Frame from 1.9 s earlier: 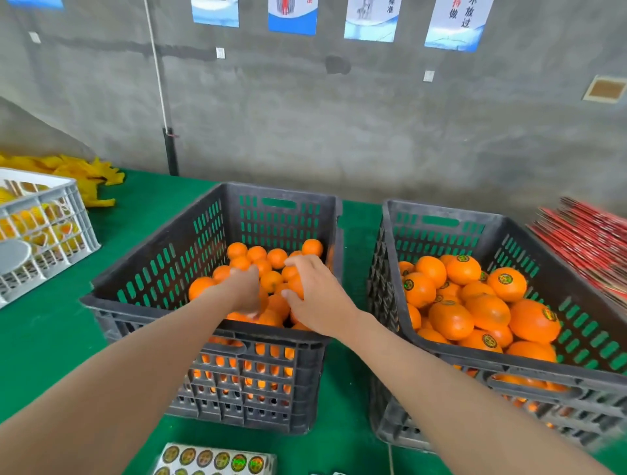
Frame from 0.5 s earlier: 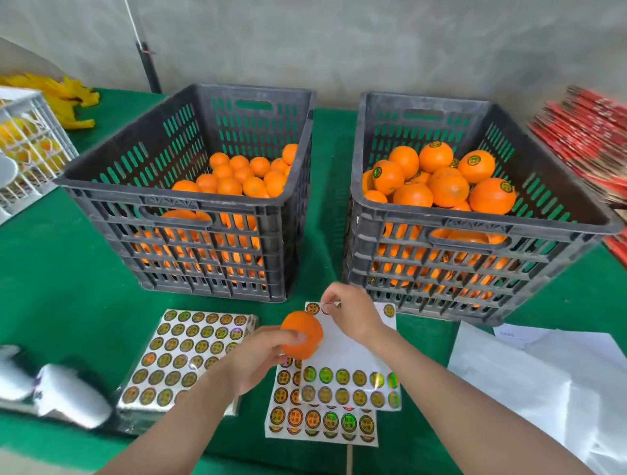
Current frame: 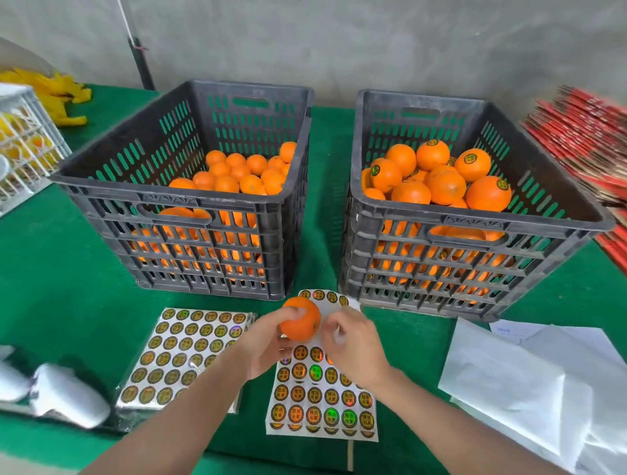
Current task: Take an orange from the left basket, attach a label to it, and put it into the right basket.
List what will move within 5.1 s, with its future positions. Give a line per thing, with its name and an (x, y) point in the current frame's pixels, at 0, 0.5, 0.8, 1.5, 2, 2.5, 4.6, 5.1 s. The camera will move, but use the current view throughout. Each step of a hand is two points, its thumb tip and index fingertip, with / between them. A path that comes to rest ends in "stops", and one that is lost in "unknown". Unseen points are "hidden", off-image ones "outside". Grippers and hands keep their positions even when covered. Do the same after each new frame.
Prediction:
orange: (300, 318) (299, 325) (295, 328) (310, 300) (306, 295) (307, 300) (418, 161) (418, 161)
partly used sticker sheet: (328, 338) (340, 353) (327, 352) (331, 348) stops
round foil sticker: hidden (301, 361) (325, 327) (315, 258) (315, 295) (316, 299) hidden hidden
left hand: (313, 320)/(307, 312) (306, 318)/(310, 324) (308, 337)/(295, 324) (302, 277)/(315, 286) (301, 272)/(318, 281) (306, 276)/(318, 285) unknown
right hand: (326, 327)/(325, 330) (303, 356)/(305, 358) (322, 340)/(325, 335) (313, 301)/(315, 256) (314, 288)/(315, 293) (312, 286)/(319, 289) (271, 160)/(261, 138) (270, 176)/(285, 103)

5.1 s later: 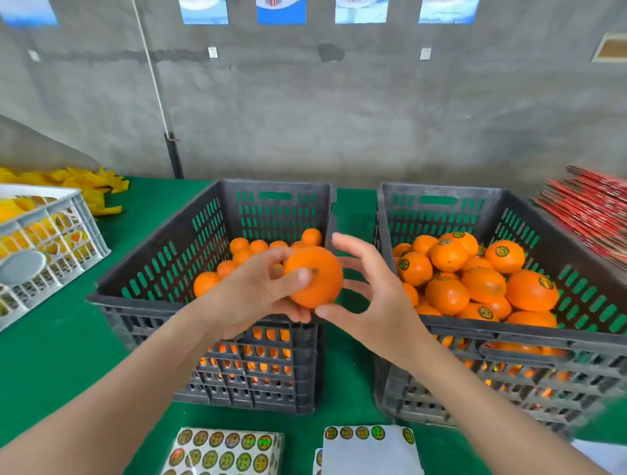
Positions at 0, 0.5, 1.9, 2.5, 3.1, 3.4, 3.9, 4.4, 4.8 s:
orange: (312, 276) (377, 384) (334, 448) (330, 451) (331, 461) (331, 447) (342, 442) (348, 451) (431, 289)
partly used sticker sheet: (370, 454) (370, 454) (366, 460) outside outside outside stops
round foil sticker: hidden hidden hidden outside outside (385, 448) (363, 465) outside (464, 312)
left hand: (315, 276)/(317, 261) (370, 358)/(405, 413) (354, 456)/(343, 441) (340, 439)/(348, 446) outside/(335, 451) (350, 462)/(344, 439) (352, 436)/(359, 428) (365, 450)/(364, 431) (406, 259)/(441, 275)
right hand: (313, 303)/(330, 236) (393, 421)/(392, 377) (376, 407)/(370, 388) outside outside (383, 441)/(384, 451) (358, 451)/(370, 463) outside/(373, 387) (423, 326)/(447, 262)

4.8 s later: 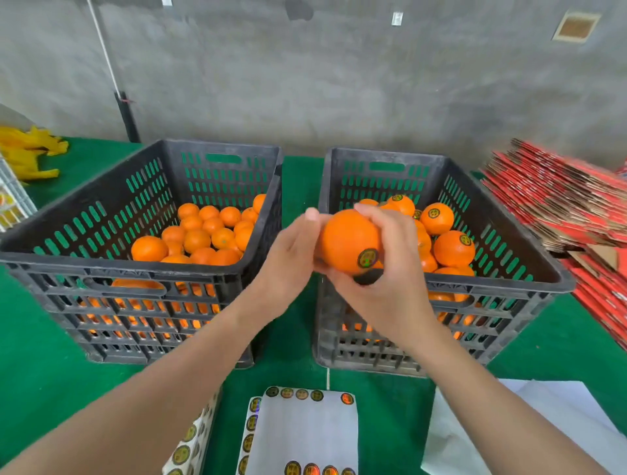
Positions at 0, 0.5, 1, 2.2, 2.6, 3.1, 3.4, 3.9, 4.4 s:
orange: (350, 241) (377, 185) (353, 205) stops
orange: hidden hidden hidden (196, 192) (232, 274) (237, 387) (248, 405) (260, 411) (256, 410)
partly used sticker sheet: (306, 437) (306, 437) (306, 437) (306, 437) (306, 437) (306, 449) (300, 433) (286, 435) (292, 439)
round foil sticker: (367, 258) (380, 180) hidden hidden hidden hidden hidden hidden hidden
round foil sticker: hidden hidden hidden hidden hidden (288, 472) (287, 464) (287, 453) (284, 448)
left hand: (318, 209)/(350, 224) (369, 243)/(363, 231) (365, 221)/(365, 215) (184, 220)/(208, 177) (216, 305)/(261, 238) (249, 399)/(248, 372) (252, 418)/(259, 390) (265, 418)/(281, 400) (260, 407)/(272, 398)
right hand: (331, 272)/(354, 210) (375, 199)/(380, 168) (364, 166)/(367, 160) (262, 209)/(248, 197) (300, 322)/(289, 318) (295, 395)/(296, 369) (299, 368)/(292, 368) (288, 441)/(287, 427) (281, 462)/(285, 447)

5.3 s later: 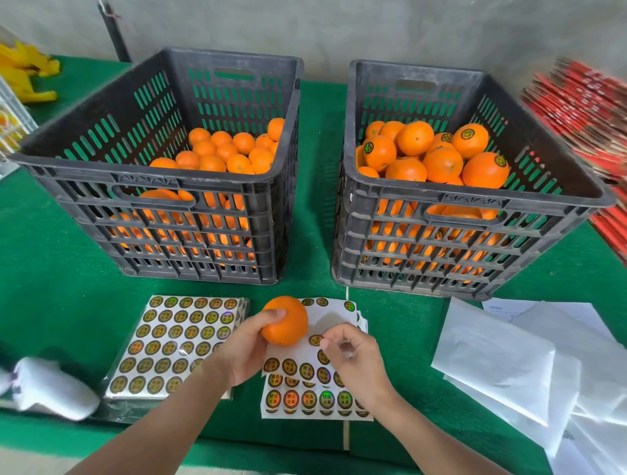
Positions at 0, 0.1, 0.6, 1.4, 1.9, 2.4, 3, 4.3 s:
orange: (284, 320) (286, 328) (289, 315) (306, 294) (399, 137) hidden hidden hidden
partly used sticker sheet: (313, 345) (310, 343) (311, 346) (311, 346) (311, 346) (311, 346) (317, 342) (312, 324)
round foil sticker: (316, 340) (321, 336) (306, 324) (317, 293) (421, 128) hidden hidden hidden
round foil sticker: hidden hidden (320, 360) (320, 360) (320, 360) (320, 360) (320, 360) (323, 343)
left hand: (290, 323)/(299, 311) (293, 333)/(297, 315) (297, 323)/(307, 312) (304, 302)/(323, 286) (349, 168)/(361, 152) (342, 176)/(358, 157) (316, 271)/(312, 242) (308, 312)/(316, 318)
right hand: (320, 344)/(319, 346) (325, 337)/(323, 341) (305, 316)/(310, 321) (297, 311)/(303, 254) (385, 160)/(404, 112) (391, 152)/(388, 143) (338, 293)/(326, 277) (326, 343)/(327, 344)

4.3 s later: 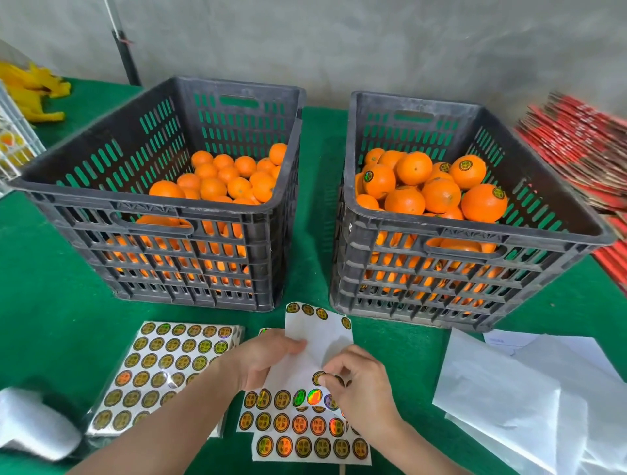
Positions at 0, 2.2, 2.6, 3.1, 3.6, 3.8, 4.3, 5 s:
orange: hidden (235, 171) (220, 142) (305, 197) (305, 215) (307, 219) (332, 221) (476, 208)
partly used sticker sheet: (309, 356) (318, 345) stops
round foil sticker: (319, 378) hidden (284, 108) (351, 160) (318, 224) (320, 223) (343, 223) (443, 203)
left hand: (305, 344)/(313, 350) (232, 192)/(238, 163) (212, 126)/(252, 135) (293, 164)/(329, 180) (302, 191)/(326, 194) (307, 194)/(328, 197) (327, 199)/(351, 201) (357, 171)/(375, 179)
right hand: (322, 378)/(324, 380) (256, 160)/(243, 138) (255, 173)/(285, 122) (320, 188)/(348, 165) (317, 216)/(317, 227) (318, 210)/(320, 220) (320, 222)/(343, 160) (460, 193)/(479, 160)

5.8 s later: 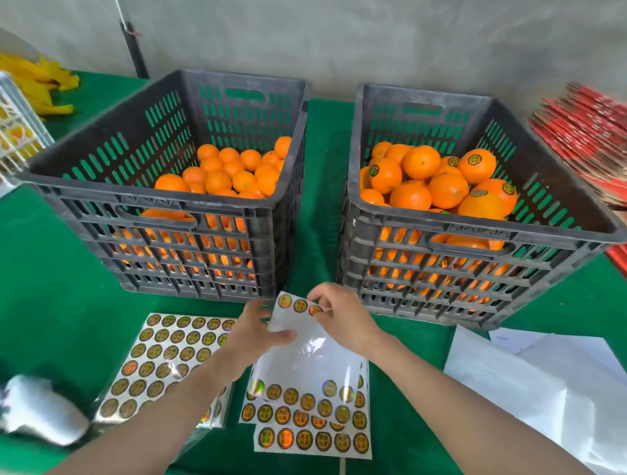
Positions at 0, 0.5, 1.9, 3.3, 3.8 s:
orange: hidden hidden hidden (193, 162) (259, 165)
partly used sticker sheet: (308, 356) (298, 328) (301, 357) (276, 321) (276, 321)
round foil sticker: (335, 370) (324, 347) (313, 274) (212, 118) (271, 162)
left hand: (297, 338)/(277, 309) (291, 332)/(304, 334) (296, 353)/(283, 342) (196, 142)/(200, 154) (249, 107)/(285, 154)
right hand: (314, 308)/(309, 297) (328, 354)/(327, 341) (320, 276)/(319, 280) (225, 133)/(220, 123) (278, 166)/(279, 168)

